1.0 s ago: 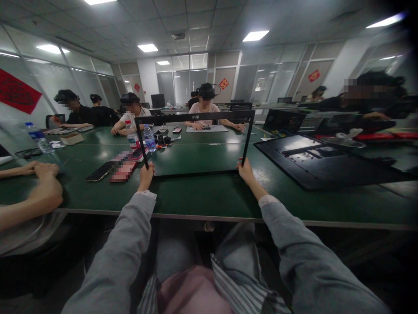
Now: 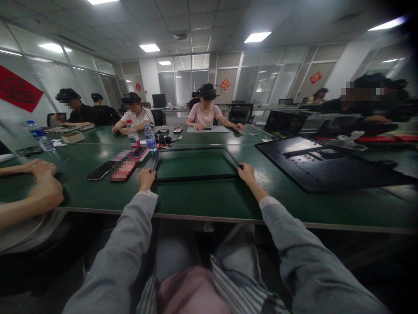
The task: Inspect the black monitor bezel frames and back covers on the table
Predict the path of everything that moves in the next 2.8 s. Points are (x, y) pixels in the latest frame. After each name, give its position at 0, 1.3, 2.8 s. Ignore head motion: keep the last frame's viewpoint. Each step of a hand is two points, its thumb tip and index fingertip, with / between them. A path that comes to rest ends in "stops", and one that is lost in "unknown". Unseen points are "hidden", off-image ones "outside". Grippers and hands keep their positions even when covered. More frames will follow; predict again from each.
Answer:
black monitor bezel frame: (195, 163) (197, 148) (196, 167)
left hand: (155, 171)/(153, 171) (147, 161)/(143, 160) (157, 172)/(154, 172)

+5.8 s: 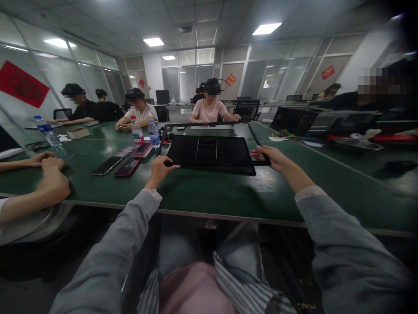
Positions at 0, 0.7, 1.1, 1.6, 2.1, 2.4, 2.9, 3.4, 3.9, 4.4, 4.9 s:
black monitor bezel frame: (210, 143) (206, 154) (202, 156) stops
black monitor back cover: (208, 154) (206, 155) (202, 157) stops
left hand: (177, 166)/(171, 162) (180, 171)/(175, 170) (163, 162)/(159, 158) (160, 164)/(157, 161) stops
right hand: (259, 145)/(255, 149) (252, 162)/(252, 157) (248, 162)/(248, 158) stops

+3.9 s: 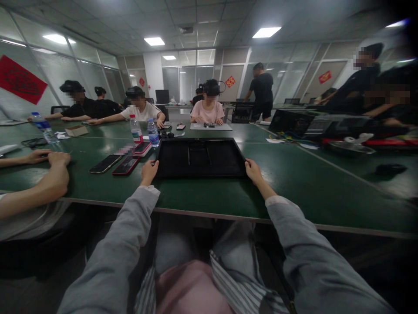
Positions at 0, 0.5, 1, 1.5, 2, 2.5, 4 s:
left hand: (158, 161)/(155, 162) (158, 162)/(155, 162) (158, 162)/(155, 162) (160, 159)/(157, 153) (195, 167)/(198, 160) (195, 168)/(196, 159) (165, 164)/(160, 156)
right hand: (245, 161)/(243, 159) (244, 161)/(244, 161) (244, 162)/(244, 161) (247, 160)/(249, 155) (197, 168)/(195, 160) (197, 168)/(196, 160) (229, 164)/(229, 156)

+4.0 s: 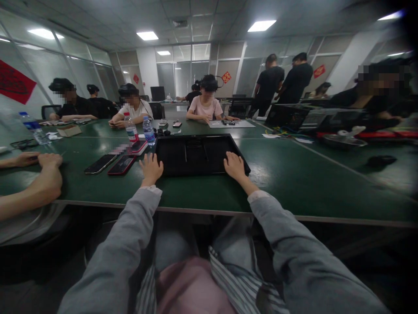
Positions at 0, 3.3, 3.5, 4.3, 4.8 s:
black monitor bezel frame: (197, 154) (257, 130) (212, 132) (200, 150) (196, 155)
black monitor back cover: (197, 154) (313, 156) stops
left hand: (161, 162)/(157, 155) (152, 160)/(151, 157) (151, 156)/(146, 150) (154, 160)/(151, 162) (153, 162)/(150, 164)
right hand: (226, 160)/(226, 152) (273, 150)/(289, 136) (257, 149)/(268, 137) (243, 156)/(246, 151) (238, 163)/(237, 156)

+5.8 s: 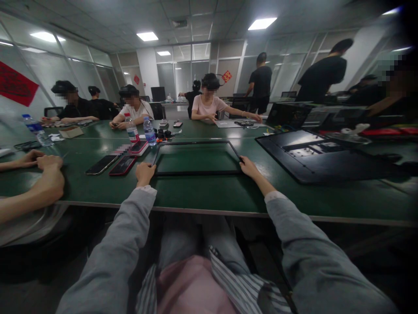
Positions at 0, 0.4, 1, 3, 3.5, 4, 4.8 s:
black monitor bezel frame: (197, 158) (196, 159) (197, 160) (198, 144) (185, 117) (192, 121) (200, 150)
black monitor back cover: (317, 155) (317, 155) (317, 155) (311, 153) (304, 151) (216, 150) (200, 153)
left hand: (155, 165)/(151, 165) (155, 166)/(152, 166) (153, 164)/(151, 165) (168, 163)/(164, 163) (160, 154)/(158, 158) (163, 156)/(159, 157) (171, 166)/(165, 162)
right hand: (240, 163)/(239, 156) (240, 163)/(238, 157) (241, 162)/(238, 157) (318, 159)/(351, 161) (294, 165)/(311, 161) (247, 162)/(250, 152) (242, 152)/(243, 150)

